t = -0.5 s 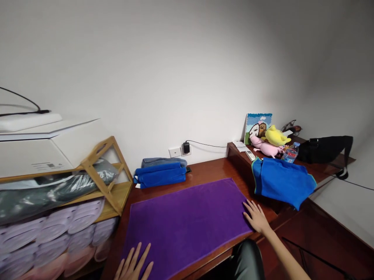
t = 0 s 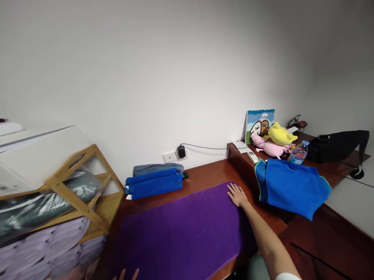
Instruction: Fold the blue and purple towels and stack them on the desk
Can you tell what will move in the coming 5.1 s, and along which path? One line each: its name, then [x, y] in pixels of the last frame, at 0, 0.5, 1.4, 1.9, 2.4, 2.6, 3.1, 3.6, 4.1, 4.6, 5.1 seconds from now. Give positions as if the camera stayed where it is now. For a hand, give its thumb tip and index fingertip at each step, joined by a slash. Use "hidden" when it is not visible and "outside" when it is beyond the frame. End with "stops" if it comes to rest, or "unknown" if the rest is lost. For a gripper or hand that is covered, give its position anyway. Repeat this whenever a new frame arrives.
purple towel: [182, 234] [187, 235] [188, 232] [189, 229] [187, 230] [187, 229] [187, 233] [184, 236] [186, 237] [185, 238] [189, 238]
right hand: [227, 192]/[227, 185] [225, 192]/[226, 184] [209, 192]/[212, 184] [215, 191]/[216, 183] [219, 188]/[222, 181] [210, 192]/[212, 184] [219, 190]/[222, 183] [192, 224]/[194, 211] [243, 205]/[244, 197] [184, 266]/[184, 245] [256, 222]/[255, 212]

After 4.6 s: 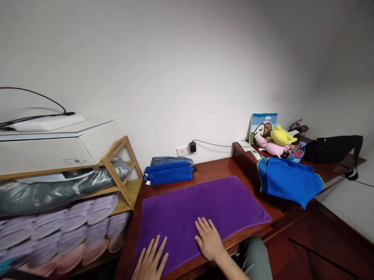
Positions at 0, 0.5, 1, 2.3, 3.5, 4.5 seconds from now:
left hand: [163, 257]/[165, 239] [164, 256]/[165, 238] [160, 254]/[159, 237] [165, 211]/[163, 201] [157, 208]/[155, 199] [162, 205]/[159, 197]
right hand: [196, 236]/[195, 221] [256, 210]/[255, 203] [252, 213]/[252, 204] [208, 191]/[208, 185] [236, 184]/[238, 178] [235, 184]/[237, 178]

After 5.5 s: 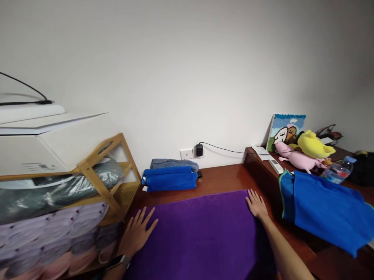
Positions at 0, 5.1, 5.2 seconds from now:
purple towel: [200, 237] outside [126, 272]
left hand: [155, 222]/[153, 209] outside unknown
right hand: [247, 198]/[249, 190] [194, 192]/[195, 186] [211, 195]/[211, 189]

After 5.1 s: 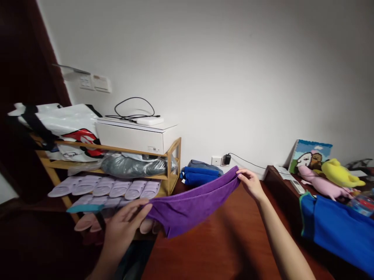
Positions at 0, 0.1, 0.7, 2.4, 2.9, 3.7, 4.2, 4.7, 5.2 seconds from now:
purple towel: [194, 205] [200, 207] [225, 218] hidden [227, 236] [225, 245] [222, 241] [221, 239] [221, 227]
right hand: [238, 175]/[235, 174] [248, 178]/[246, 177] [277, 198]/[274, 197] unknown

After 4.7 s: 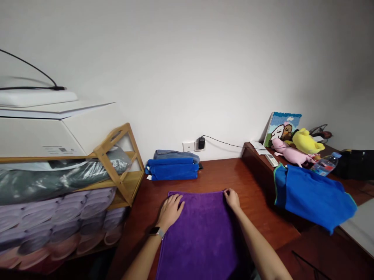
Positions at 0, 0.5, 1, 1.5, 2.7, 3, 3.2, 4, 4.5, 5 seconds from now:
purple towel: [200, 233] [199, 221] [198, 224] [200, 222] [200, 216] [200, 217] [200, 218] [205, 223] stops
left hand: [181, 201]/[181, 195] [190, 202]/[190, 193] [185, 202]/[182, 192] [188, 203]/[185, 193] [193, 194]/[192, 185] [186, 196]/[186, 186] [188, 198]/[189, 188] [200, 236]/[200, 219] [200, 243]/[201, 227] [191, 256]/[189, 235]
right hand: [226, 191]/[225, 191] [210, 194]/[209, 187] [215, 191]/[216, 183] [217, 195]/[219, 187] [214, 190]/[215, 183] [220, 188]/[222, 180] [215, 190]/[217, 181] [211, 224]/[211, 210] [217, 235]/[217, 219] [241, 240]/[243, 225]

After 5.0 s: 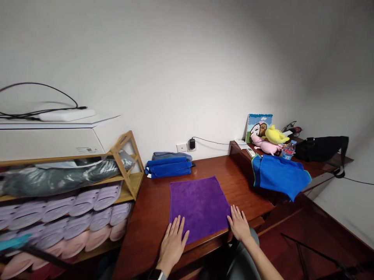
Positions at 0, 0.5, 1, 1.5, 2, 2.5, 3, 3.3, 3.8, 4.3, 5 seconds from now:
left hand: [187, 231]/[185, 217] [190, 225]/[187, 212] [194, 218]/[194, 207] [184, 222]/[182, 211] [186, 221]/[183, 209] [192, 212]/[193, 202] [182, 216]/[181, 206] [191, 207]/[191, 198] [182, 209]/[179, 201] [186, 199]/[184, 191] [179, 200]/[176, 192]
right hand: [227, 216]/[229, 206] [209, 215]/[210, 204] [200, 213]/[200, 204] [216, 208]/[220, 199] [209, 210]/[211, 200] [196, 211]/[195, 202] [215, 205]/[218, 197] [197, 203]/[197, 195] [212, 196]/[214, 190] [201, 195]/[203, 188] [202, 184]/[205, 178]

